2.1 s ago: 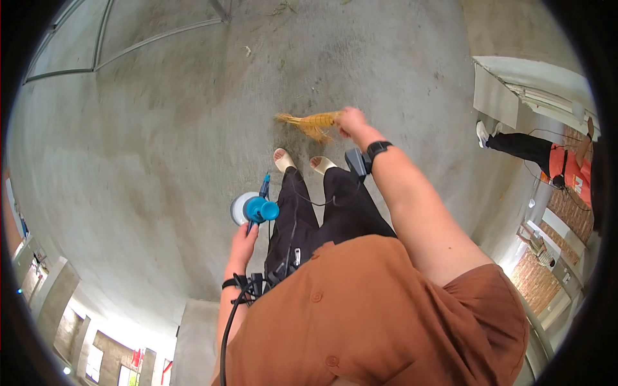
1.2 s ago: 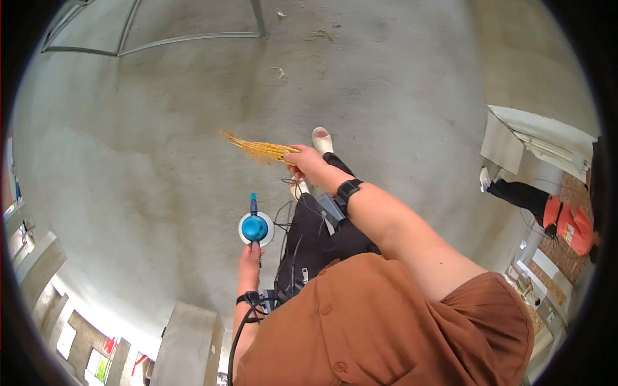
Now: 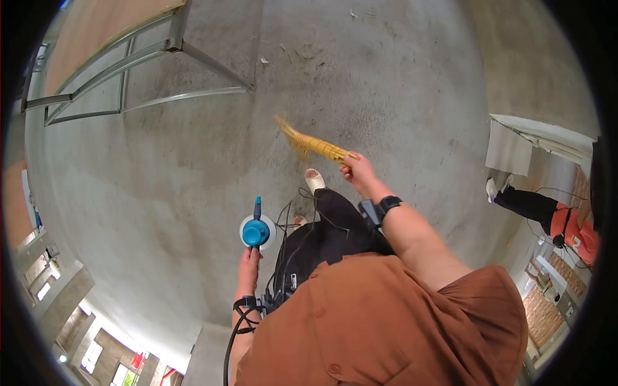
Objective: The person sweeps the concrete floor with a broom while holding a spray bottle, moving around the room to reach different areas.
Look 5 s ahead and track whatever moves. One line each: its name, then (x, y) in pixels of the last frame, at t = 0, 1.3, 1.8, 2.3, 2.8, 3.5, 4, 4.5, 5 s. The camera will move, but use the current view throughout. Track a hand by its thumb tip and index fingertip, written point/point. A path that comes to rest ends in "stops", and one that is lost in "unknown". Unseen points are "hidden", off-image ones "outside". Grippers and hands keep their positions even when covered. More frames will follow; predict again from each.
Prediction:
yellow straw broom: (311, 144) (247, 162) (204, 167) (198, 158) (280, 113) (271, 154) (417, 118) (437, 131) (396, 49)
white and blue pump spray bottle: (257, 232) (234, 226) (236, 221) (246, 223) (241, 221) (218, 214) (241, 215) (243, 197) (245, 181)
left hand: (255, 249)/(259, 251) (237, 231)/(244, 237) (236, 229)/(244, 231) (247, 231)/(254, 234) (244, 228)/(250, 233) (221, 229)/(226, 229) (237, 231)/(247, 234) unknown
right hand: (345, 155)/(344, 152) (275, 162)/(278, 151) (224, 166)/(220, 160) (217, 158)/(214, 152) (303, 125)/(302, 114) (322, 171)/(320, 154) (442, 142)/(444, 130) (464, 156)/(466, 146) (435, 79)/(435, 68)

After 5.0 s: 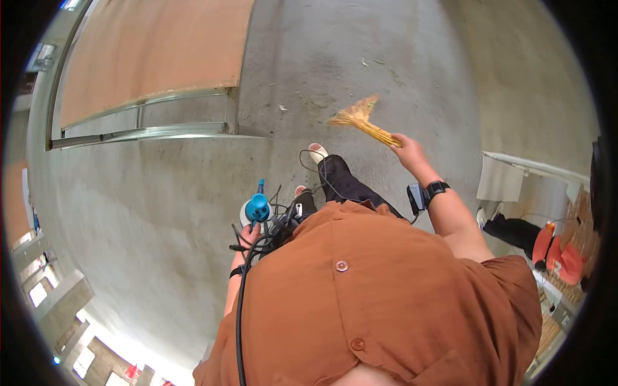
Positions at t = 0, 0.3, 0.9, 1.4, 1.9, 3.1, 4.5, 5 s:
yellow straw broom: (365, 124) (307, 92) (298, 52) (262, 80) (309, 47) (330, 44) (387, 127) (345, 140)
white and blue pump spray bottle: (256, 211) (261, 209) (274, 205) (276, 199) (275, 194) (277, 181) (269, 194) (278, 187)
left hand: (256, 223)/(258, 228) (258, 223)/(260, 231) (276, 222)/(277, 226) (277, 218)/(280, 224) (277, 211)/(278, 216) (277, 195)/(279, 202) (265, 205)/(265, 210) (273, 197)/(270, 204)
right hand: (391, 145)/(393, 136) (345, 109)/(338, 101) (318, 67)/(314, 62) (282, 81)/(278, 81) (336, 67)/(331, 63) (352, 61)/(350, 60) (422, 147)/(416, 149) (360, 158)/(357, 159)

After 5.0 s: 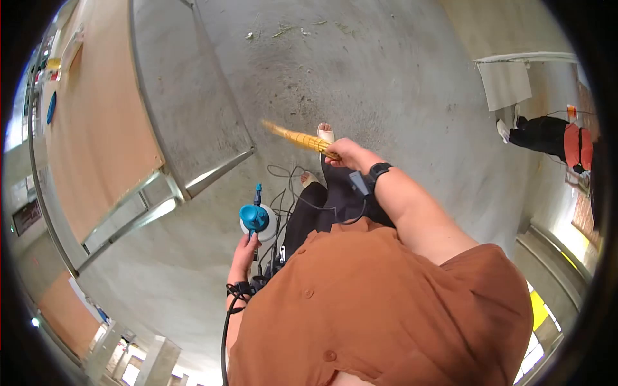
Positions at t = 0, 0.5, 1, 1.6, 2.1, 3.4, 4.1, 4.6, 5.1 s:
yellow straw broom: (301, 140) (323, 52) (401, 82) (411, 177) (384, 74) (382, 39) (420, 122) (396, 7) (444, 60)
white and blue pump spray bottle: (257, 220) (264, 171) (281, 108) (290, 83) (266, 65) (255, 51) (298, 29) (324, 21) (347, 17)
left hand: (255, 234)/(259, 238) (260, 186)/(265, 193) (275, 120)/(272, 127) (275, 84)/(270, 94) (253, 66)/(249, 76) (242, 47)/(241, 61) (287, 25)/(285, 41) (313, 17)/(314, 30) (338, 16)/(336, 27)
right hand: (326, 150)/(324, 151) (350, 82)/(347, 80) (424, 117)/(420, 123) (402, 183)/(400, 186) (378, 100)/(377, 103) (375, 74)/(373, 77) (418, 125)/(415, 128) (409, 38)/(407, 40) (442, 73)/(442, 78)

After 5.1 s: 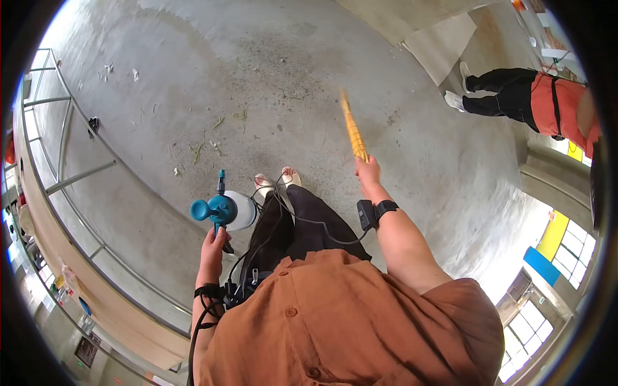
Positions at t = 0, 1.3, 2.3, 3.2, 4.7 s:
yellow straw broom: (353, 130) (333, 129) (330, 43) (335, 16) (350, 2)
white and blue pump spray bottle: (228, 209) (194, 172) (201, 158) (194, 103) (199, 48)
left hand: (221, 229)/(227, 231) (189, 182)/(199, 188) (183, 173)/(200, 177) (192, 116)/(198, 123) (194, 56)/(200, 63)
right hand: (356, 157)/(359, 156) (348, 141)/(351, 144) (330, 57)/(333, 61) (353, 21)/(352, 26) (359, 5)/(361, 10)

